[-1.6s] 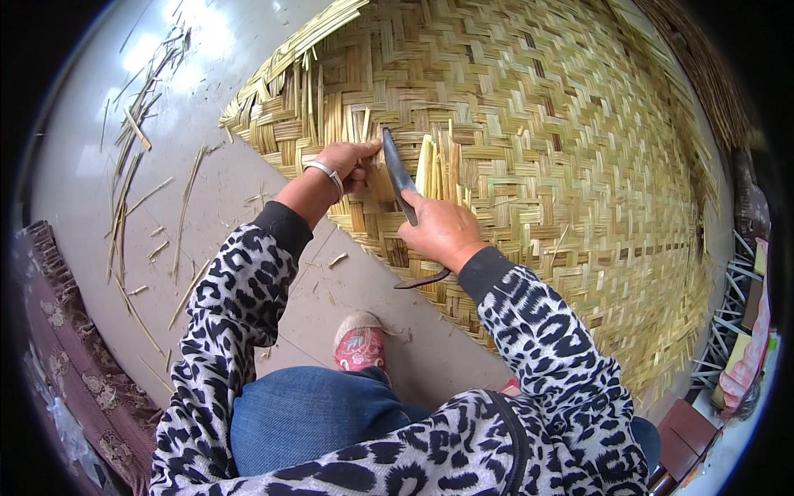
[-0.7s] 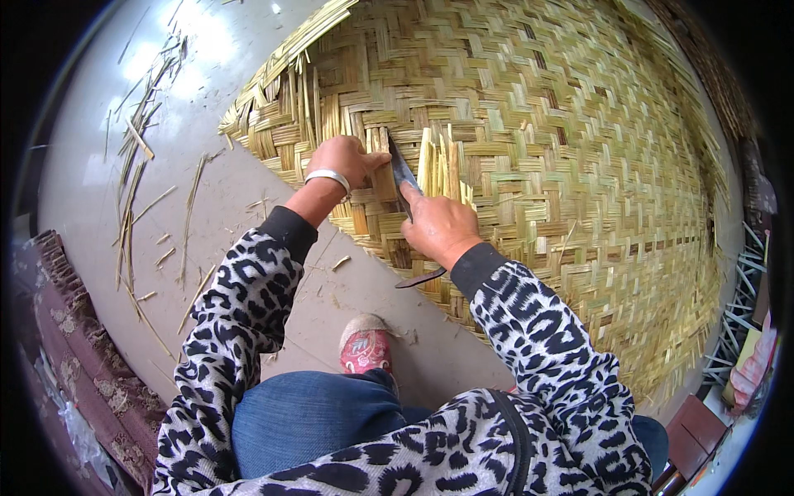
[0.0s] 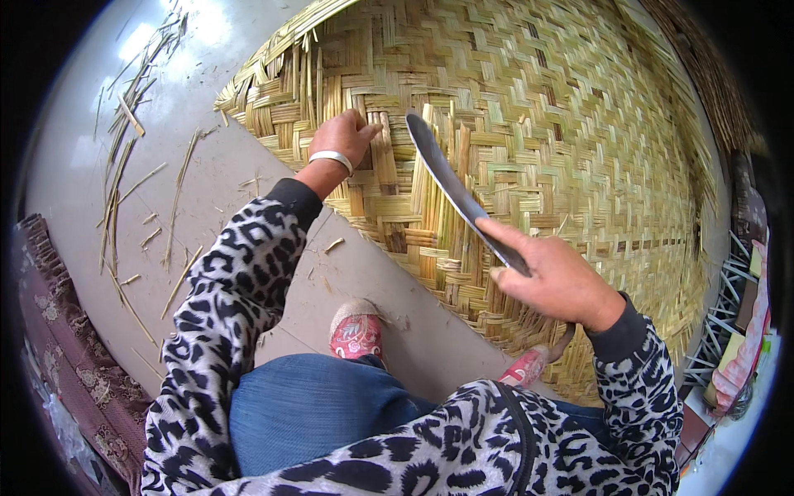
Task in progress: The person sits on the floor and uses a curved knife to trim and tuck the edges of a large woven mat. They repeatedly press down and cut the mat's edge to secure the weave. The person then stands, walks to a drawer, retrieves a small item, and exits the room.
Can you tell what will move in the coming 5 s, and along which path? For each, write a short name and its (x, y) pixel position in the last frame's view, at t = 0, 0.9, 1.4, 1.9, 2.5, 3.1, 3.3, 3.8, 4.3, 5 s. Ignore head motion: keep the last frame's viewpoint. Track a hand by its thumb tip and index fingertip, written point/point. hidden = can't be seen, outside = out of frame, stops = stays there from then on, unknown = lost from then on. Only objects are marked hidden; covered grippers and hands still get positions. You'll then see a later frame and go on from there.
curved metal knife: (457, 193) (424, 199) (425, 191) (421, 184) (471, 244) (459, 236) (454, 236) (448, 231) (446, 219) (435, 214)
left hand: (379, 129)/(359, 131) (398, 167)/(396, 179) (406, 153)/(398, 171) (410, 162)/(392, 177) (408, 174)/(391, 171) (432, 179)/(416, 171) (427, 175)/(414, 185) (425, 173)/(418, 180) (415, 174)/(404, 181) (415, 165)/(402, 177)
right hand: (506, 276)/(488, 225) (454, 252)/(436, 221) (440, 243)/(436, 215) (426, 233)/(427, 199) (514, 317)/(498, 272) (500, 314)/(480, 261) (492, 314)/(473, 264) (486, 308)/(466, 258) (471, 282)/(463, 247) (446, 266)/(443, 227)

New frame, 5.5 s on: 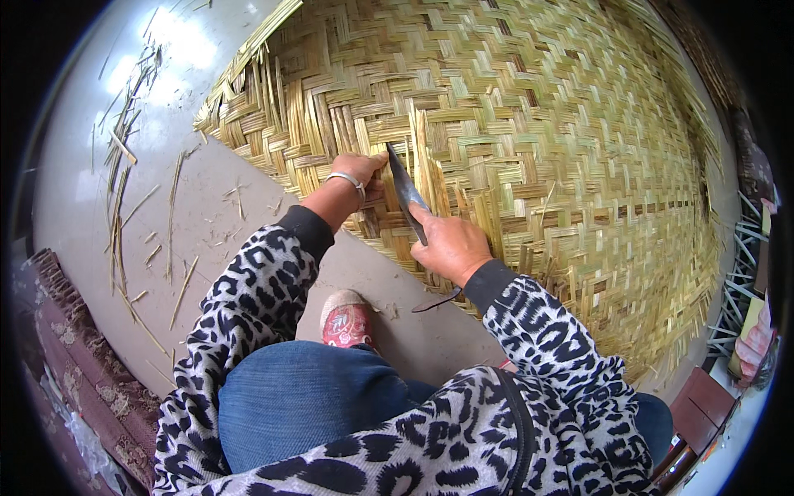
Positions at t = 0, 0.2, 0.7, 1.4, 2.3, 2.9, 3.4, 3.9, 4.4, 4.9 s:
curved metal knife: (407, 195) (407, 194) (443, 233) (435, 235) (441, 197) (439, 169) (444, 171) (439, 182) (445, 173) (447, 170)
left hand: (389, 152)/(379, 167) (388, 168)/(370, 181) (385, 162)/(361, 166) (412, 189)/(402, 199) (414, 127)/(389, 106) (394, 138)/(386, 136) (416, 172)/(407, 174) (416, 132)/(423, 115) (400, 142)/(389, 137) (380, 269)/(389, 274)
right hand: (423, 246)/(416, 206) (424, 246)/(418, 206) (503, 300)/(478, 254) (494, 306)/(461, 258) (522, 239)/(485, 210) (482, 201)/(470, 176) (482, 201)/(468, 177) (502, 216)/(484, 187) (491, 205)/(477, 181) (493, 206)/(479, 180)

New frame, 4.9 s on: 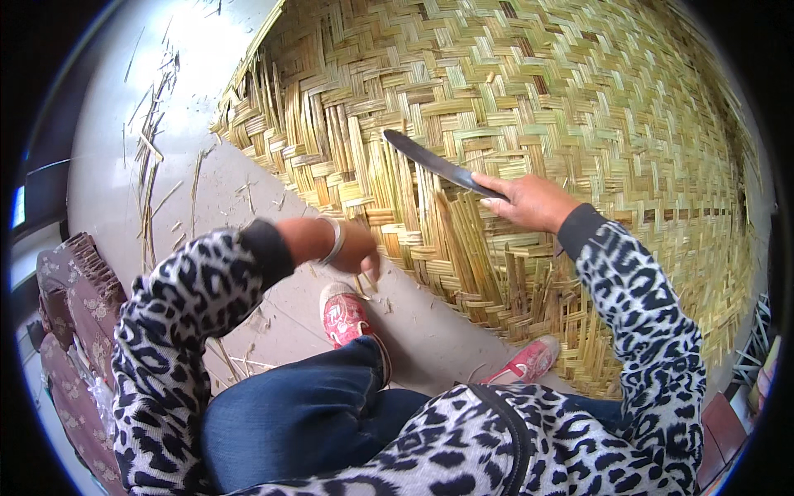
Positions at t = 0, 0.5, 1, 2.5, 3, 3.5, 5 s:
curved metal knife: (442, 166) (461, 197) (445, 174) (426, 209) (425, 205) (426, 200) (431, 247)
left hand: (370, 265)/(382, 270) (389, 124)/(398, 104) (401, 146)/(398, 142) (404, 182)/(394, 192) (403, 175)/(398, 188) (409, 169)/(407, 181) (428, 197)/(422, 205)
right hand: (490, 204)/(478, 176) (526, 241)/(509, 202) (489, 210)/(479, 182) (454, 266)/(452, 230) (438, 250)/(435, 215) (439, 252)/(435, 211) (481, 328)/(465, 281)

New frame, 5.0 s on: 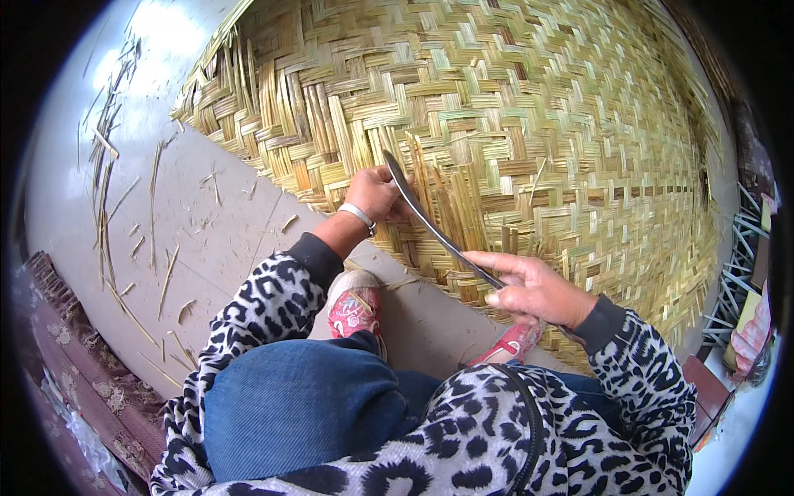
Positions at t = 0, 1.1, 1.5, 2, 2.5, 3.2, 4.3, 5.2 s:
curved metal knife: (429, 226) (434, 194) (432, 191) (447, 212) (459, 234) (455, 222) (444, 212) (479, 256)
left hand: (410, 179)/(404, 187) (405, 164)/(401, 177) (404, 166)/(402, 179) (414, 198)/(390, 197) (425, 190)/(422, 190) (413, 173)/(412, 186) (423, 181)/(414, 192) (439, 200)/(440, 192)
right hand: (491, 303)/(464, 259) (458, 245)/(447, 205) (458, 245)/(446, 204) (487, 281)/(472, 235) (529, 316)/(498, 268) (492, 287)/(482, 250) (466, 270)/(458, 229) (547, 336)/(517, 290)

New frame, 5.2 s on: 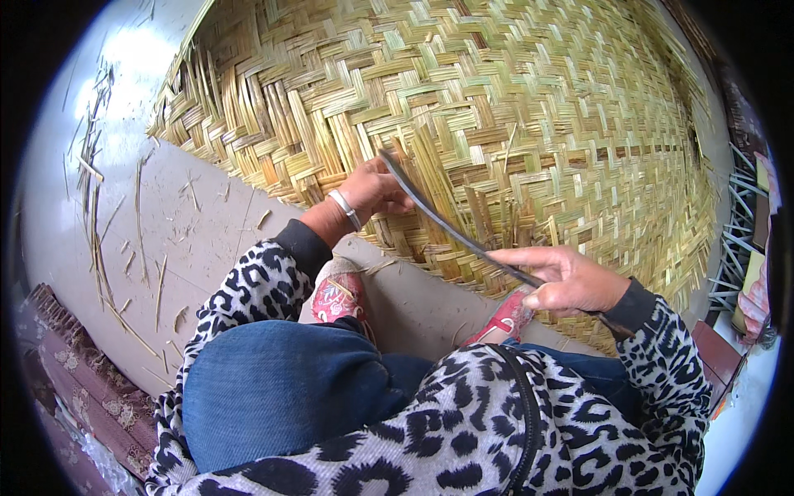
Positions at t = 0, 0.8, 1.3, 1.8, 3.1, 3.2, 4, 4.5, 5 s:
curved metal knife: (447, 226) (439, 205) (432, 199) (434, 198) (458, 217) (457, 218) (448, 210) (453, 211) (496, 257)
left hand: (407, 177)/(409, 170) (405, 180)/(400, 192) (403, 169)/(398, 184) (412, 174)/(401, 188) (421, 187)/(414, 200) (421, 186)/(412, 199) (422, 180)/(419, 199) (434, 203)/(406, 205) (418, 174)/(401, 165)
right hand: (529, 304)/(493, 258) (481, 266)/(464, 230) (461, 255)/(447, 214) (460, 251)/(445, 210) (508, 279)/(484, 247) (499, 274)/(480, 240) (474, 260)/(458, 221) (487, 266)/(470, 227) (570, 308)/(541, 266)

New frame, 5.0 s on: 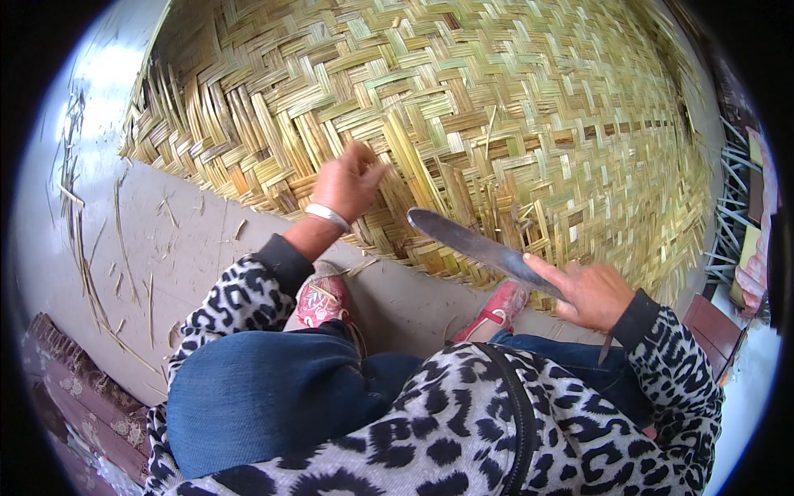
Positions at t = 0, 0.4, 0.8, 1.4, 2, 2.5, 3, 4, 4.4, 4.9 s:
curved metal knife: (481, 249) (457, 197) (444, 175) (448, 172) (441, 233) (460, 219) (448, 209) (445, 207) (495, 246) (447, 251)
left hand: (393, 168)/(375, 160) (399, 141)/(384, 125) (388, 138)/(384, 133) (414, 279)/(421, 272) (422, 186)/(416, 200) (418, 188)/(411, 203) (424, 183)/(417, 202) (430, 199)/(398, 207) (426, 195)/(399, 201) (395, 278)/(382, 272)
right hand: (562, 300)/(530, 257) (542, 231)/(506, 207) (508, 213)/(486, 181) (508, 216)/(490, 183) (506, 296)/(484, 261) (508, 276)/(496, 245) (468, 253)/(459, 216) (470, 252)/(454, 212) (542, 308)/(525, 269) (521, 237)/(484, 242)

